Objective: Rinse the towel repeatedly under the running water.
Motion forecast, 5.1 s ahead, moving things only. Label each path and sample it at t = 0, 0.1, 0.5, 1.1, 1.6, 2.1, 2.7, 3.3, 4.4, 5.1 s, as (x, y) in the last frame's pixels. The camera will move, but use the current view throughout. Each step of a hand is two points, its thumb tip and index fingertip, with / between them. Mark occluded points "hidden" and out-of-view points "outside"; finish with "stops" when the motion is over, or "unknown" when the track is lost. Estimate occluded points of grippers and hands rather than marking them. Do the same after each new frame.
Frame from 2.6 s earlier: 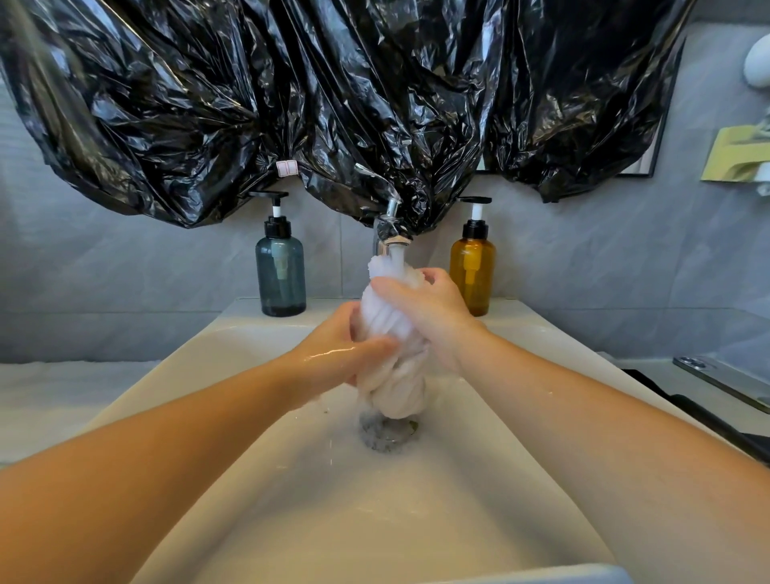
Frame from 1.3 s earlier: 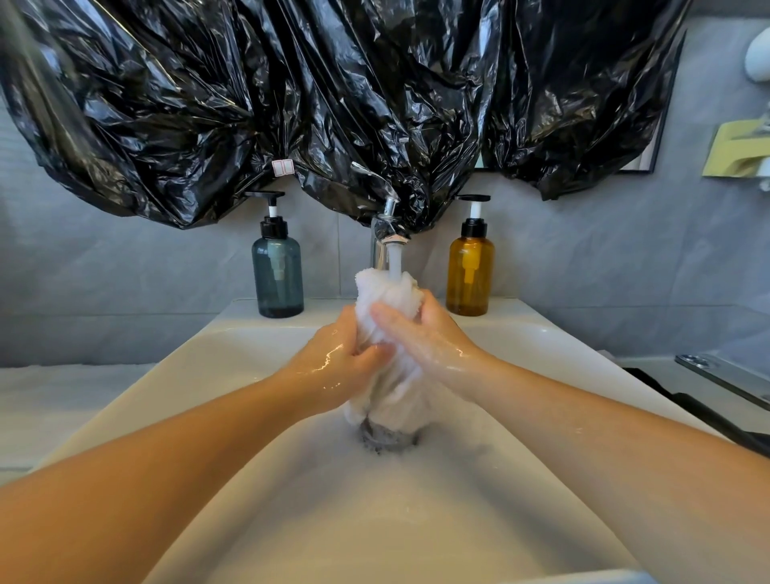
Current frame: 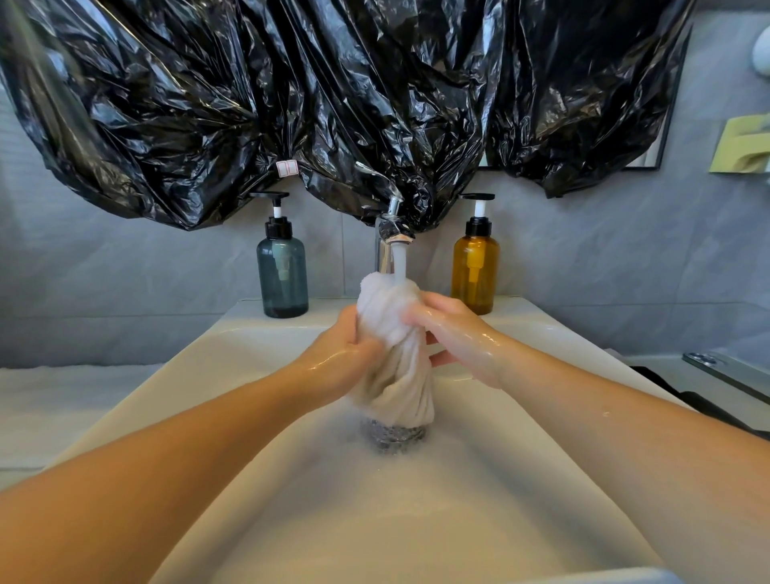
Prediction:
white towel with orange lettering: (393, 352) (395, 349) (391, 351) (386, 347) (406, 364) (397, 354) (416, 319) (429, 380) (404, 377) (409, 384)
left hand: (385, 340)/(374, 305) (412, 351)/(380, 302) (400, 345)/(379, 313) (367, 329)/(371, 297) (389, 356)/(394, 303) (374, 335)/(379, 302) (453, 368)/(398, 294) (400, 362)/(395, 373) (358, 348)/(368, 371) (391, 379)/(445, 423)
right hand: (399, 311)/(392, 298) (392, 308)/(392, 296) (395, 312)/(387, 306) (395, 293)/(386, 290) (418, 314)/(405, 306) (396, 296)/(391, 287) (409, 280)/(409, 308) (469, 333)/(434, 340) (438, 298)/(409, 363) (425, 317)/(417, 329)

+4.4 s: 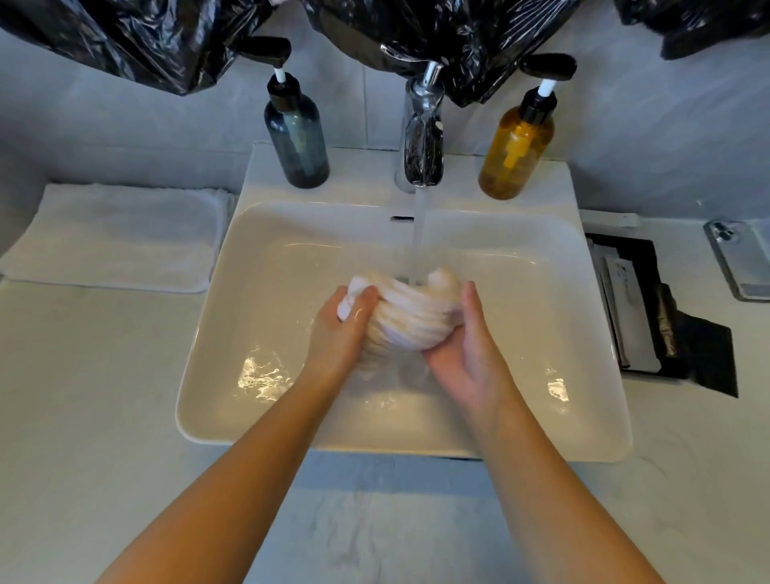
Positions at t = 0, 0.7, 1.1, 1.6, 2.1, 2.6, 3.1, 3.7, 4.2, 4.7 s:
white towel with orange lettering: (407, 315) (406, 344) (403, 296) (418, 270) (414, 276) (410, 276) (397, 270) (414, 277) (411, 274) (421, 263)
left hand: (373, 287)/(381, 297) (396, 329)/(429, 356) (380, 281)/(381, 284) (412, 268)/(406, 249) (403, 278)/(398, 262) (401, 279)/(401, 264) (388, 268)/(399, 259) (394, 266)/(392, 258) (390, 251)/(391, 260) (415, 273)/(406, 235)
right hand: (444, 277)/(416, 279) (425, 310)/(421, 300) (445, 250)/(414, 262) (419, 242)/(413, 239) (419, 252)/(415, 249) (409, 257)/(415, 240) (388, 251)/(408, 221) (436, 222)/(422, 232) (416, 243)/(400, 246) (423, 241)/(435, 221)

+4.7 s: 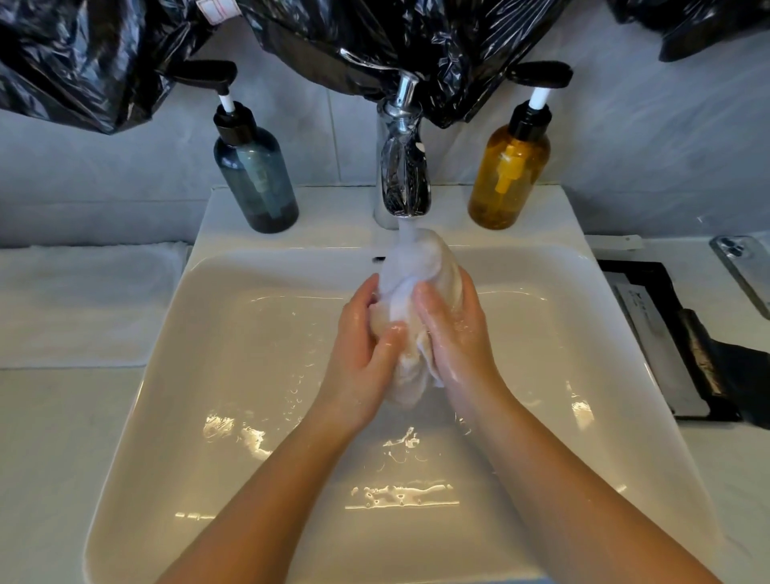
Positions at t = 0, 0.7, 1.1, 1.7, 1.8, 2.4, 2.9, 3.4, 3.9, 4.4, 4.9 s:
white towel with orange lettering: (414, 311) (437, 412) (440, 462) (461, 460) (441, 434) (416, 368) (431, 320) (422, 364) (431, 406) (407, 390) (413, 352)
left hand: (407, 325)/(392, 278) (299, 338)/(332, 341) (362, 490)/(348, 429) (402, 398)/(409, 386) (397, 370)/(401, 365) (375, 323)/(386, 302) (387, 308)/(379, 293) (391, 268)/(403, 293) (416, 294)/(428, 323) (371, 274)/(377, 301) (393, 313)/(386, 290)
right hand: (413, 284)/(425, 259) (492, 397)/(487, 342) (458, 481)/(486, 410) (496, 558)/(473, 436) (445, 497)/(460, 401) (418, 395)/(399, 356) (438, 274)/(428, 266) (415, 290)/(391, 298) (407, 296)/(381, 313) (392, 300)/(363, 310) (431, 255)/(401, 278)

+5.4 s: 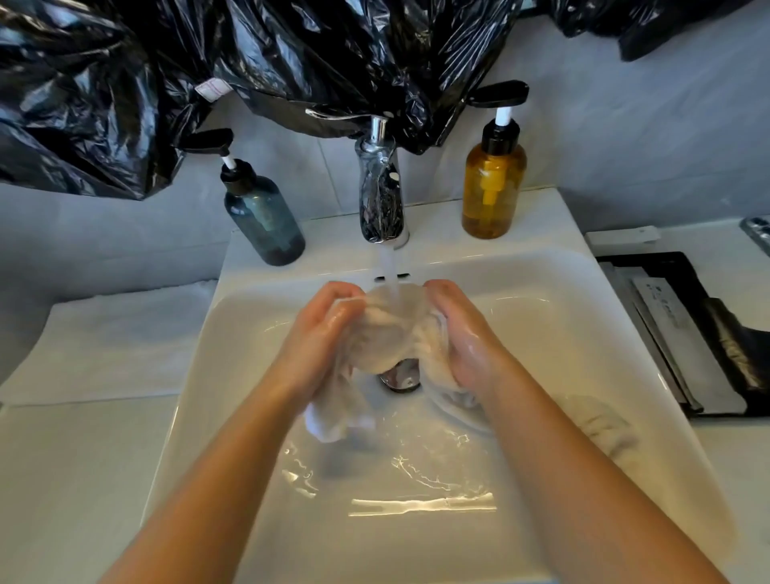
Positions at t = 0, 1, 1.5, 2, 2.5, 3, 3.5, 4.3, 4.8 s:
white towel with orange lettering: (403, 337) (416, 399) (390, 387) (385, 350) (408, 357) (394, 366) (416, 384) (396, 342) (422, 338)
left hand: (368, 303)/(371, 306) (400, 299)/(406, 312) (367, 350)/(366, 341) (349, 302)/(360, 311) (388, 299)/(399, 320) (386, 294)/(382, 317) (423, 322)/(410, 324) (373, 293)/(374, 314) (401, 288)/(402, 314)
right hand: (417, 282)/(408, 291) (398, 319)/(380, 325) (384, 316)/(372, 339) (404, 300)/(392, 333) (418, 298)/(396, 311) (409, 306)/(398, 318) (417, 299)/(399, 308) (399, 308)/(393, 322) (429, 284)/(411, 294)

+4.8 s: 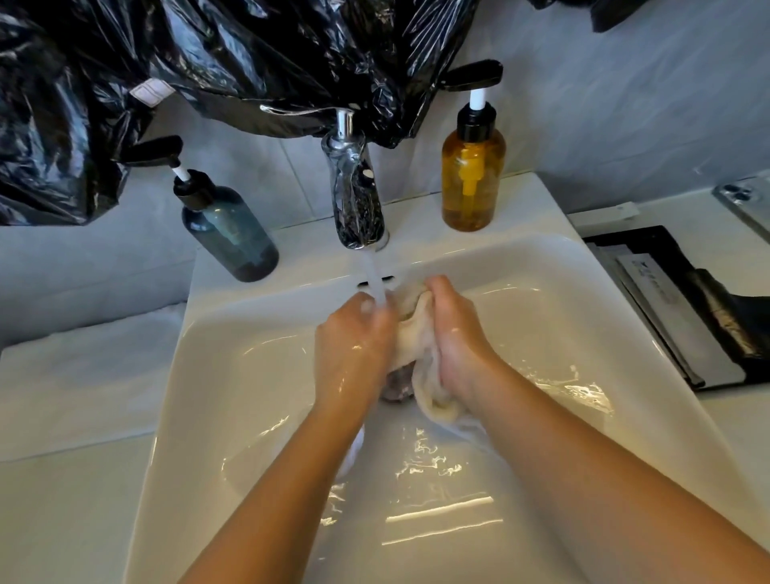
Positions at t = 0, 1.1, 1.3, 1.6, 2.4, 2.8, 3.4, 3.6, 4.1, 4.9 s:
white towel with orange lettering: (415, 343) (372, 364) (350, 396) (406, 380) (412, 411) (402, 399) (403, 380) (389, 356) (400, 395) (394, 403)
left hand: (387, 293)/(391, 320) (355, 293)/(357, 331) (362, 359)/(327, 405) (407, 319)/(390, 308) (395, 309)/(403, 336) (369, 307)/(373, 339) (378, 302)/(376, 344) (355, 274)/(376, 300) (367, 293)/(376, 315) (383, 296)/(386, 315)
right hand: (416, 284)/(398, 298) (383, 316)/(372, 332) (371, 315)/(373, 345) (394, 306)/(369, 336) (395, 296)/(389, 310) (388, 318)/(379, 331) (406, 300)/(390, 315) (399, 296)/(384, 340) (391, 312)/(379, 331) (401, 317)/(385, 329)

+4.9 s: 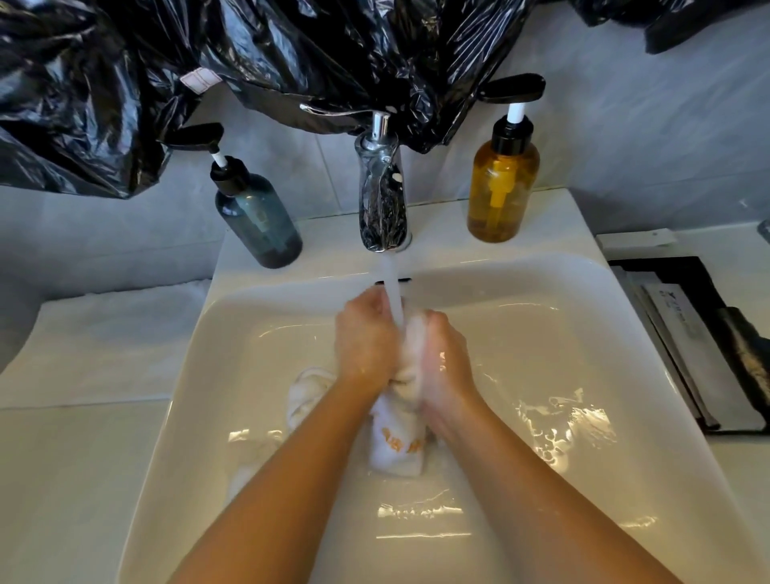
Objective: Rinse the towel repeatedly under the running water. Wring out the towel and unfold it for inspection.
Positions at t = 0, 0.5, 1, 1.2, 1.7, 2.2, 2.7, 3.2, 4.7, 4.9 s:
white towel with orange lettering: (397, 403) (378, 365) (386, 350) (382, 350) (324, 412) (332, 407) (422, 346) (371, 379) (423, 181) (338, 291)
left hand: (399, 297)/(399, 317) (344, 284)/(340, 308) (381, 318)/(391, 292) (394, 307)/(388, 307) (386, 296)/(390, 308) (394, 292)/(400, 304) (387, 377)/(382, 346) (382, 364)/(363, 304) unknown
right hand: (414, 320)/(397, 331) (379, 296)/(372, 330) (395, 353)/(387, 304) (400, 363)/(402, 305) (382, 307)/(380, 306) (412, 306)/(392, 322) (489, 284)/(477, 301) (366, 351)/(380, 318) (358, 302)/(373, 259) (404, 330)/(400, 275)

